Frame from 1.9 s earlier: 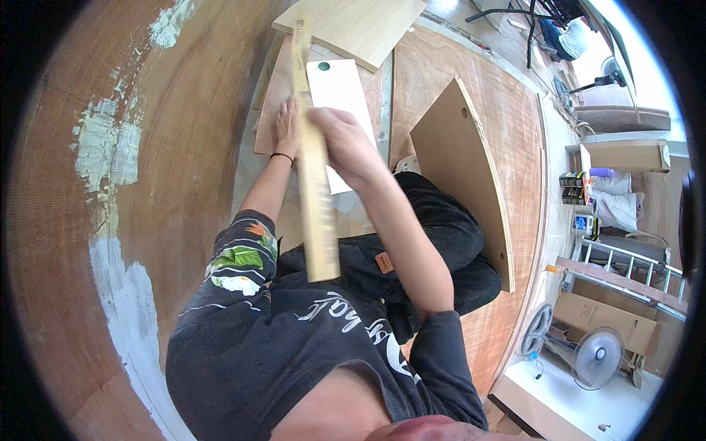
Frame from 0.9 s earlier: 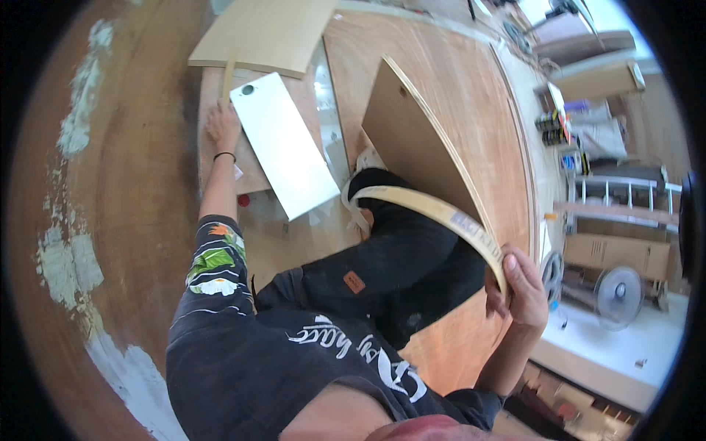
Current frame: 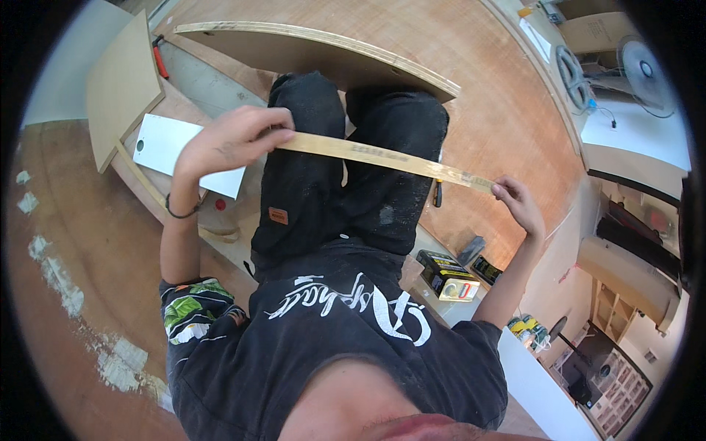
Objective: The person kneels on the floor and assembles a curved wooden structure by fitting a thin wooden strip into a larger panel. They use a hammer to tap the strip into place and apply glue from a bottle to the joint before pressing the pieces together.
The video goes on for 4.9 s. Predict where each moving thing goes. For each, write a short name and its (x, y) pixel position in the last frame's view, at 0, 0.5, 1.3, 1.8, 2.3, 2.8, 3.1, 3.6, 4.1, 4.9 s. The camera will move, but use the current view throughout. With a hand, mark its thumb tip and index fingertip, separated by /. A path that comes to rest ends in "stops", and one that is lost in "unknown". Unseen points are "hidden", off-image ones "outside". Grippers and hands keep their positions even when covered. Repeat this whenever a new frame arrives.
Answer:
thin wood veneer edge strip: (331, 147) (307, 131) (333, 143) (334, 140) (331, 139) (338, 153) (362, 149) (376, 149) (339, 161) (300, 151)
left hand: (289, 133)/(283, 136) (200, 126)/(202, 123) (275, 152)/(276, 143) (283, 155)/(279, 147) (260, 149)/(253, 140) (208, 138)/(182, 117) (335, 159)/(346, 133) (318, 156)/(331, 131) (341, 166)/(349, 116) (271, 145)/(294, 119)
right hand: (491, 187)/(489, 190) (495, 165)/(497, 168) (498, 169)/(499, 171) (498, 168)/(499, 170) (499, 171)/(500, 172) (441, 151)/(445, 144) (483, 162)/(490, 157) (495, 164)/(493, 150) (494, 166)/(495, 158) (447, 95)/(445, 83)

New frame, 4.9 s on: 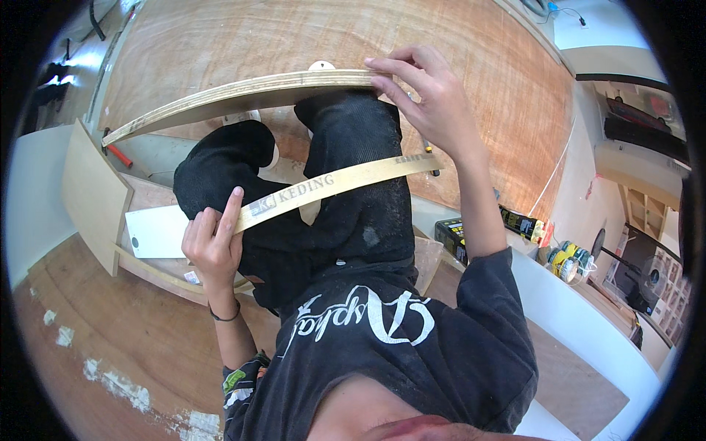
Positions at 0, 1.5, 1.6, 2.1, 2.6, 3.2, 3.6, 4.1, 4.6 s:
thin wood veneer edge strip: (259, 209) (261, 184) (261, 170) (256, 234) (151, 187) (163, 125) (199, 99) (213, 100) (216, 95)
left hand: (233, 215)/(237, 186) (260, 197)/(252, 182) (258, 194)/(253, 185) (256, 258)/(254, 235) (130, 224)/(115, 207) (84, 199)/(75, 181) (75, 177)/(70, 159) (69, 176)/(67, 154) (72, 164)/(70, 142)
right hand: (382, 80)/(373, 68) (494, 143)/(491, 103) (486, 185)/(482, 128) (450, 199)/(428, 181) (404, 97)/(406, 65) (403, 83)/(405, 60) (379, 91)/(385, 68) (372, 92)/(374, 66) (379, 96)/(383, 68)

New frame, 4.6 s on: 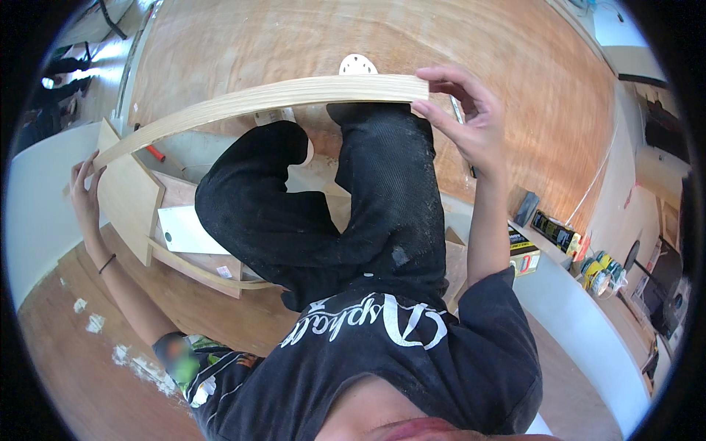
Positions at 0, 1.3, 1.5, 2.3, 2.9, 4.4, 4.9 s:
thin wood veneer edge strip: (237, 103) (215, 117) (213, 114) (263, 107) (250, 111) (240, 105) (241, 102)
left hand: (98, 170)/(94, 150) (114, 173)/(106, 153) (114, 167)/(109, 147) (113, 164)/(112, 147) (103, 168)/(102, 151) (96, 168)/(94, 151) (99, 164)/(97, 147)
right hand: (414, 106)/(417, 74) (448, 112)/(453, 82) (451, 108)/(457, 78) (399, 119)/(406, 83) (394, 119)/(400, 85) (391, 118)/(395, 85) (401, 112)/(404, 78)

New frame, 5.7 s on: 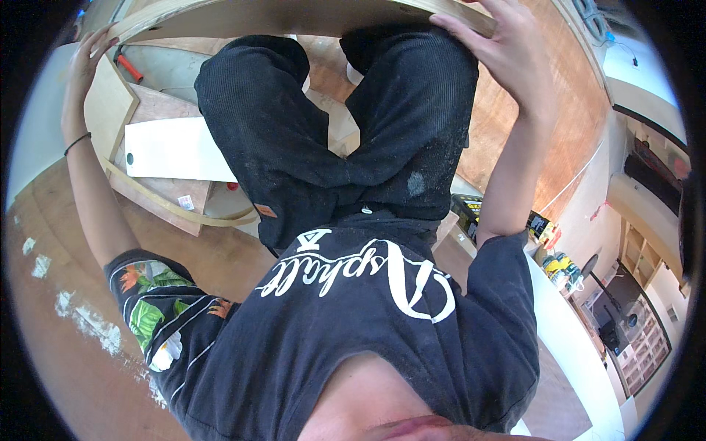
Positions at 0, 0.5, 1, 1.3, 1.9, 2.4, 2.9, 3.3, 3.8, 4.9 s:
thin wood veneer edge strip: (182, 3) (182, 6) outside outside outside outside outside outside (421, 16) (415, 14)
left hand: (105, 41)/(106, 25) (114, 42)/(112, 27) (117, 39)/(114, 23) (125, 33)/(124, 19) (124, 40)/(128, 24) (123, 38)/(128, 24) (118, 53)/(126, 19) (355, 7)/outside (444, 50)/(450, 19) (435, 41)/(438, 15)
right hand: (445, 15)/outside (422, 8)/outside (423, 11)/outside (426, 12)/outside (429, 15)/outside (430, 16)/outside (446, 28)/outside (458, 57)/(478, 27) (462, 55)/(469, 34) (475, 39)/(462, 31)

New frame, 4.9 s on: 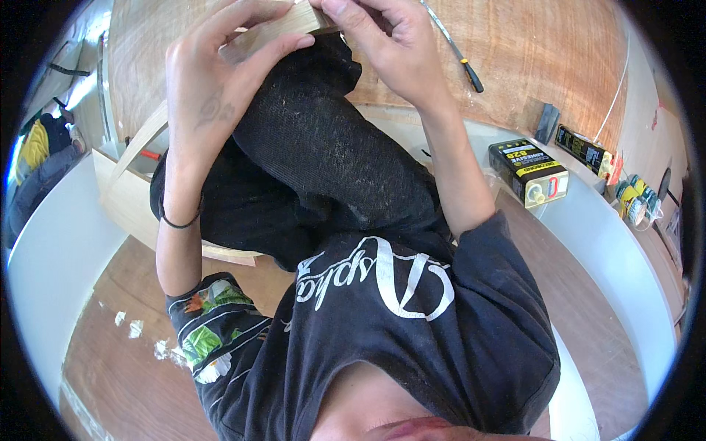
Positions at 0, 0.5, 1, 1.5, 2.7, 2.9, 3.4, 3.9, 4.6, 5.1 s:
thin wood veneer edge strip: (243, 44) (251, 39) (245, 44) (236, 53) (141, 150) (141, 145) (128, 163) (252, 35) (194, 69) (167, 101)
left hand: (290, 44)/(274, 14) (286, 38)/(273, 13) (291, 40)/(273, 16) (279, 57)/(263, 18) (247, 79)/(222, 43) (221, 71)/(213, 51) (226, 57)/(217, 48) (189, 94)/(173, 69) (184, 90)/(168, 78) (152, 120)/(142, 107)
right hand: (324, 5)/(311, 5) (320, 12)/(307, 2) (321, 10)/(308, 3) (304, 56)/(301, 31) (320, 31)/(301, 11) (311, 23)/(305, 1) (328, 6)/outside (258, 35)/(232, 5) (218, 62)/(213, 34) (182, 96)/(176, 71)

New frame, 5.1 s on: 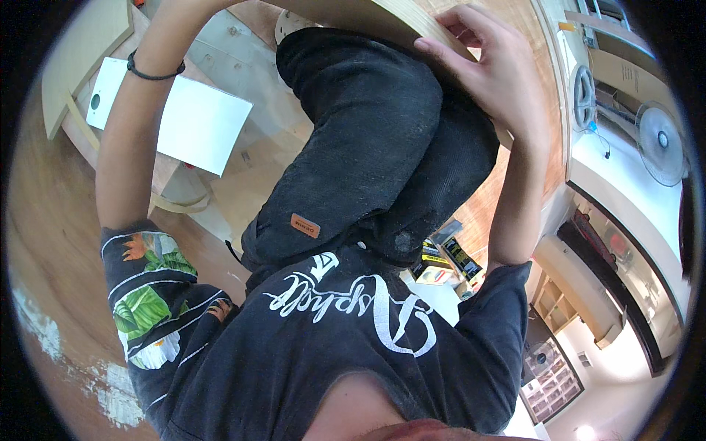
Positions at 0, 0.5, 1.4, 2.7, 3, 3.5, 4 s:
thin wood veneer edge strip: (399, 8) outside outside outside outside outside outside
plywood door panel with hinge holes: (364, 18) (364, 18) (364, 18) (364, 18) (364, 18) outside (343, 8)
right hand: (425, 39)/(445, 23) outside outside outside outside outside unknown

